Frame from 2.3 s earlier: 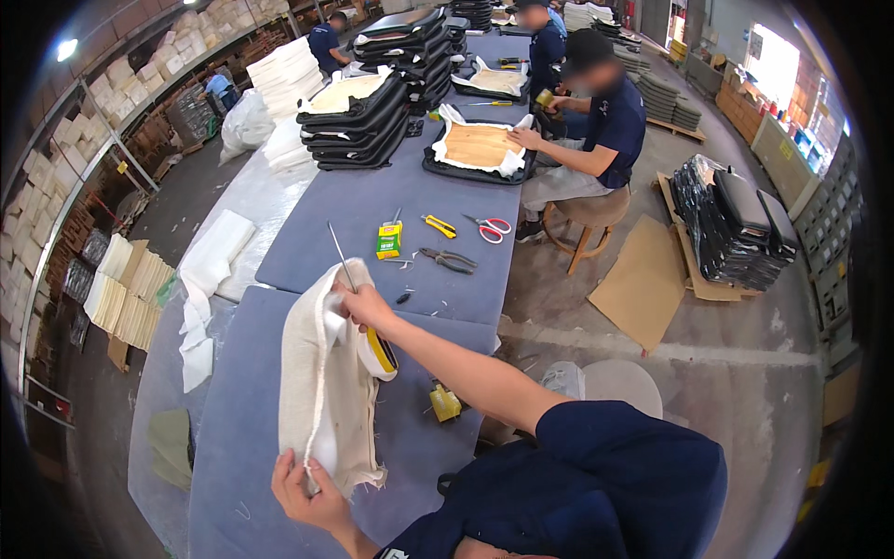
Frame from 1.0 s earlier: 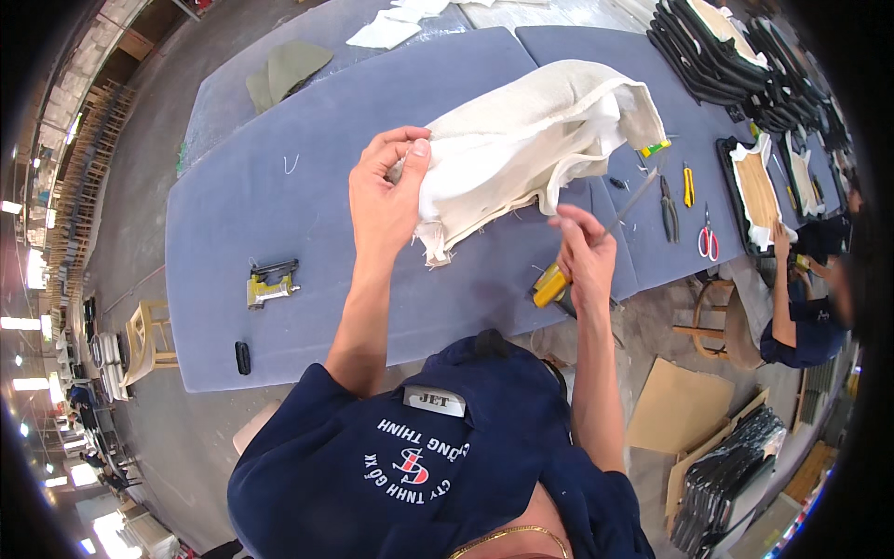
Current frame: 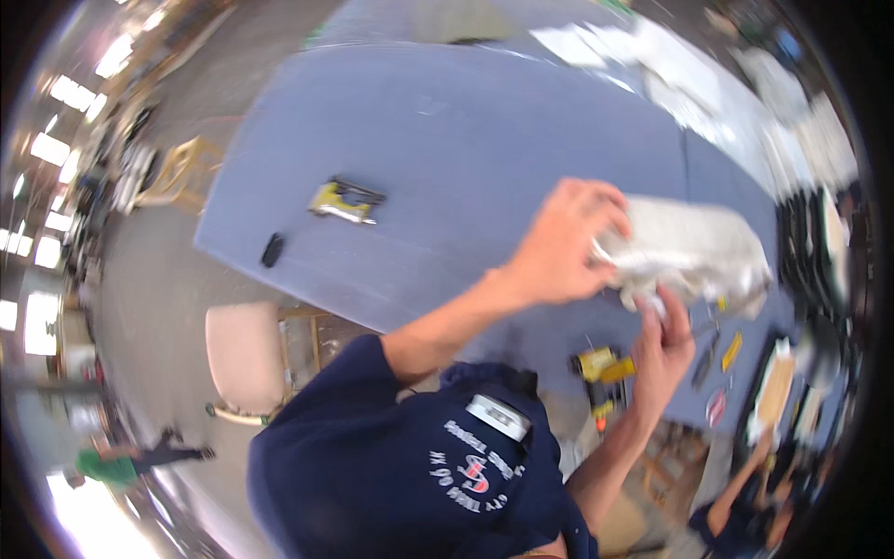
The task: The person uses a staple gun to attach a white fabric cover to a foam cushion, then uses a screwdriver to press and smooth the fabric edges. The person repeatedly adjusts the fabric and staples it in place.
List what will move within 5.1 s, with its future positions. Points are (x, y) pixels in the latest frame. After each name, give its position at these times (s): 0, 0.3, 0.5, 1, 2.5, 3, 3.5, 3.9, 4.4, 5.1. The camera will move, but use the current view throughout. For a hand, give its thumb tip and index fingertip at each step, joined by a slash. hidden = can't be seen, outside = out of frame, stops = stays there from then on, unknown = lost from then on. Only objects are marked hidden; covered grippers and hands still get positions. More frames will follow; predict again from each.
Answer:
cream fabric-covered cushion: (677, 252) (678, 249) (676, 251) (675, 246) (645, 294) (655, 311) (668, 323) (674, 327) (680, 324) (723, 298)
yellow-handled screwdriver: (645, 356) (674, 295) (674, 282) (673, 331) (650, 362) (650, 404) (654, 416) hidden hidden (696, 366)
left hand: (606, 263)/(619, 235) (598, 247)/(610, 229) (601, 249)/(612, 234) (606, 248)/(621, 234) (599, 364)/(626, 274) (628, 390)/(644, 283) (626, 404)/(654, 324) (625, 403)/(654, 320) (632, 392)/(665, 299) (699, 358)/(724, 229)
right hand: (645, 308)/(647, 293) (608, 264)/(611, 256) (613, 250)/(615, 254) (663, 345)/(665, 342) (639, 377)/(644, 371) (641, 418)/(645, 413) (638, 428)/(647, 418) (634, 414)/(645, 403) (648, 409)/(656, 397) (724, 362)/(741, 352)

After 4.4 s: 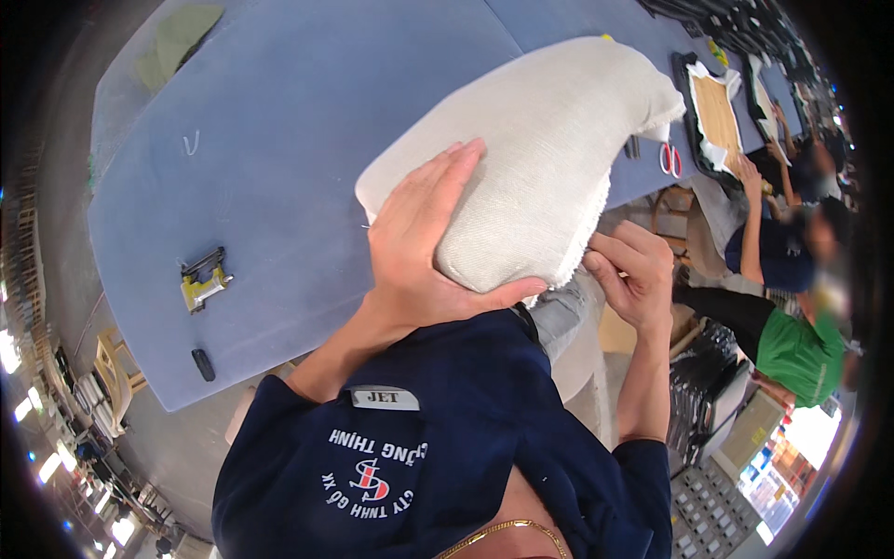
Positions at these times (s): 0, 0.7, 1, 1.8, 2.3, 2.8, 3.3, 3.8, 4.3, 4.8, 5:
cream fabric-covered cushion: (531, 157) (567, 85) (629, 79) (632, 87) (622, 138) (594, 143) (582, 99) (579, 100) (566, 136) (552, 130) (532, 136)
left hand: (533, 273)/(479, 148) (595, 177)/outside (632, 168)/outside (554, 253)/(587, 207) (578, 218)/(599, 94) (598, 114)/(566, 3) (469, 168)/(470, 86) (446, 201)/(462, 114) (512, 155)/(482, 66) (487, 264)/(506, 157) (461, 285)/(493, 160)
right hand: (581, 257)/(581, 238) (644, 139)/(659, 114) (649, 208)/(613, 103) (609, 74)/(569, 33) (661, 119)/(620, 60) (630, 109)/(611, 64) (579, 63)/(551, 37) (571, 74)/(544, 47) (575, 138)/(550, 97) (585, 125)/(557, 86) (620, 113)/(574, 67)

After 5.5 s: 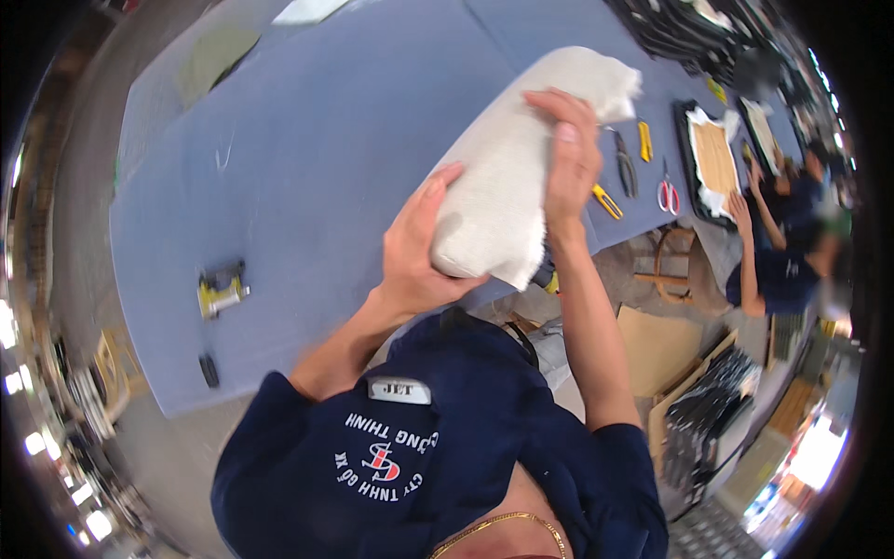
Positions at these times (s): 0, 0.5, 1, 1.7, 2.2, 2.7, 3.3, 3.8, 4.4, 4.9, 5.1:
cream fabric-covered cushion: (514, 168) (377, 134) (451, 174) (370, 140) (313, 154) (370, 141) (353, 148) (359, 181) (438, 237) (446, 282) (459, 286)
thin dark metal rod tool: hidden hidden hidden hidden hidden hidden hidden (554, 248) (597, 250) (547, 182) (578, 199)
small tuft of white padding: hidden hidden hidden hidden hidden hidden (474, 251) (524, 241) (557, 241) (516, 183) hidden
left hand: (490, 259)/(443, 178) (318, 69)/(329, 10) (482, 150)/(508, 125) (423, 5)/outside (350, 25)/outside (427, 22)/outside (352, 17)/(337, 3) (307, 74)/(276, 91) (439, 110)/(421, 132) (515, 188)/(491, 198) (554, 233)/(539, 216)
right hand: (558, 123)/(530, 98) (542, 199)/(540, 195) (527, 191)/(535, 189) (565, 226)/(555, 225) (466, 165)/(463, 168) (454, 118)/(450, 127) (473, 248)/(472, 244) (526, 235)/(514, 242) (548, 239)/(543, 231) (495, 187)/(513, 198) (529, 203)/(552, 217)

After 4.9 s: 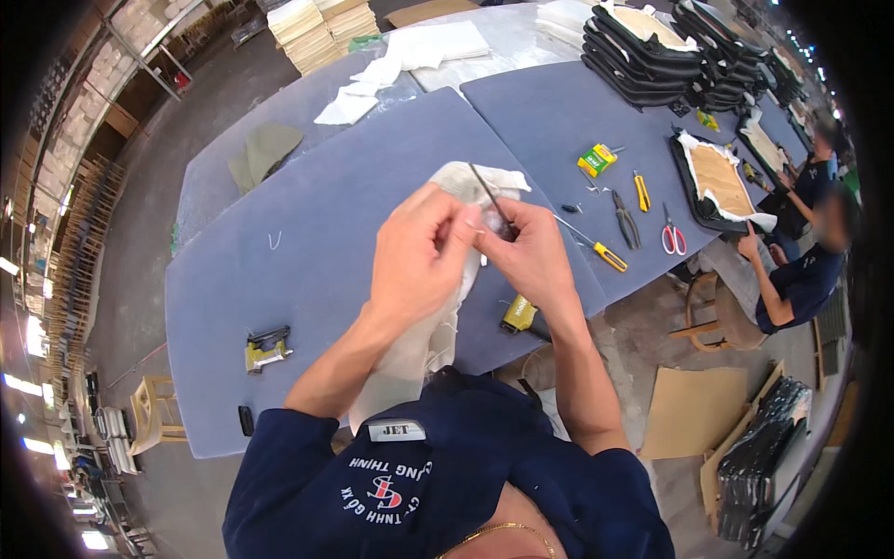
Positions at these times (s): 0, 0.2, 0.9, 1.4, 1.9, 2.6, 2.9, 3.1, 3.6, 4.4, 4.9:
cream fabric-covered cushion: (430, 300) (442, 305) (457, 277) (476, 289) (480, 296) (475, 302) (479, 303) (479, 302) (481, 297) (488, 295) (428, 269)
thin dark metal rod tool: (493, 203) (529, 214) (537, 270) (550, 275) hidden hidden hidden hidden hidden hidden (552, 300)
left hand: (475, 216)/(461, 230) (519, 251)/(505, 240) (505, 230)/(514, 178) (531, 249)/(540, 197) (526, 273)/(555, 224) (525, 286)/(552, 236) (534, 287)/(556, 239) (535, 291)/(556, 241) (531, 295)/(554, 245) (518, 301)/(550, 247) (438, 234)/(462, 201)
right hand: (469, 225)/(491, 236) (506, 238)/(533, 250) (545, 295)/(534, 290) (541, 281)/(532, 278) (545, 309)/(538, 318) (553, 328)/(548, 337) (563, 322)/(553, 334) (571, 332)/(558, 336) (564, 337)/(551, 338) (522, 349)/(518, 349) (544, 322)/(538, 311)

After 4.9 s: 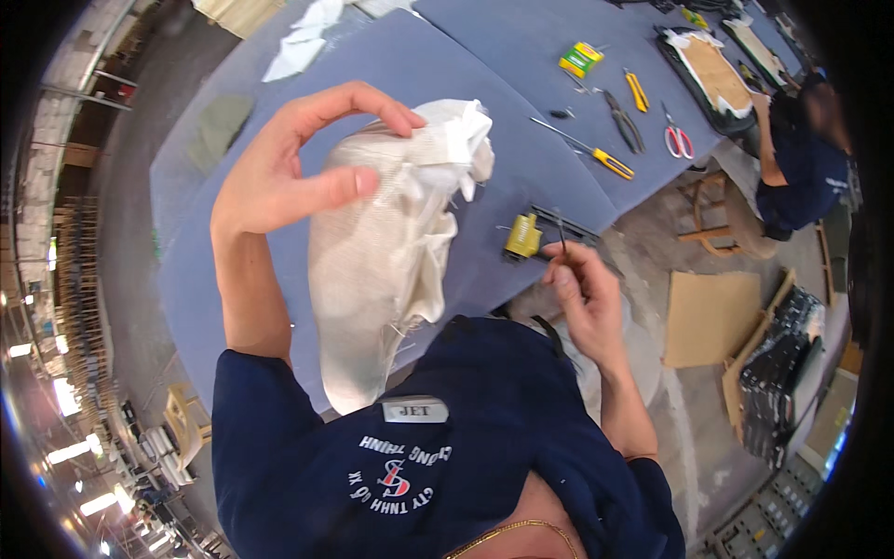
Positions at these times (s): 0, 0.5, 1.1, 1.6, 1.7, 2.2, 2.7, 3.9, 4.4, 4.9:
cream fabric-covered cushion: (388, 245) (422, 253) (465, 238) (423, 253) (393, 253) (409, 262) (415, 257) (461, 251) (476, 238) (467, 245)
thin dark metal rod tool: (562, 238) (559, 228) (557, 219) (538, 153) (532, 133) (508, 159) (483, 187) hidden hidden hidden
small tuft of white padding: hidden hidden (545, 236) (510, 155) (515, 158) hidden hidden hidden hidden hidden
left hand: (389, 194)/(418, 135) (385, 153)/(407, 132) (458, 148)/(449, 116) (418, 164)/(384, 129) (414, 154)/(375, 142) (442, 148)/(411, 173) (448, 168)/(429, 151) (518, 213)/(526, 133) (514, 223)/(517, 136) (511, 227)/(519, 138)
right hand: (556, 266)/(546, 253) (380, 192)/(413, 183) (539, 243)/(532, 248) (507, 171)/(499, 161) (500, 176)/(489, 170) (440, 150)/(468, 151) (519, 217)/(511, 206) (541, 241)/(545, 247) (522, 267)/(517, 264) (533, 259)/(527, 252)

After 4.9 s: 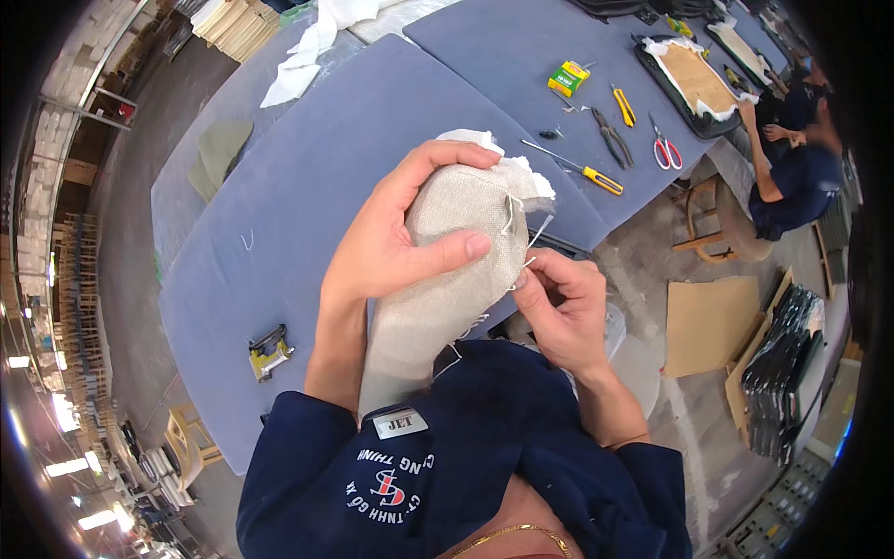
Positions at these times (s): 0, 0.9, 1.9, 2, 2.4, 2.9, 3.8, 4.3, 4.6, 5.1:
cream fabric-covered cushion: (440, 266) (348, 223) (365, 210) (365, 211) (381, 213) (387, 210) (363, 238) (365, 240) (394, 244) (425, 247)
thin dark metal rod tool: hidden hidden hidden hidden hidden hidden (429, 105) (447, 168) (482, 202) hidden
left hand: (479, 247)/(485, 162) (300, 70)/(300, 73) (341, 51)/(338, 64) (343, 49)/(339, 61) (362, 46)/(362, 57) (348, 69)/(349, 22) (394, 118)/(386, 133) (396, 130)/(387, 139) (453, 160)/(434, 104) (488, 186)/(487, 114)
right hand: (507, 275)/(502, 269) (443, 263)/(444, 258) (417, 277)/(430, 273) (416, 275)/(428, 273) (417, 277)/(423, 279) (508, 278)/(503, 284) (388, 134)/(418, 138) (466, 190)/(461, 189) (488, 206)/(486, 198) (500, 221)/(499, 221)

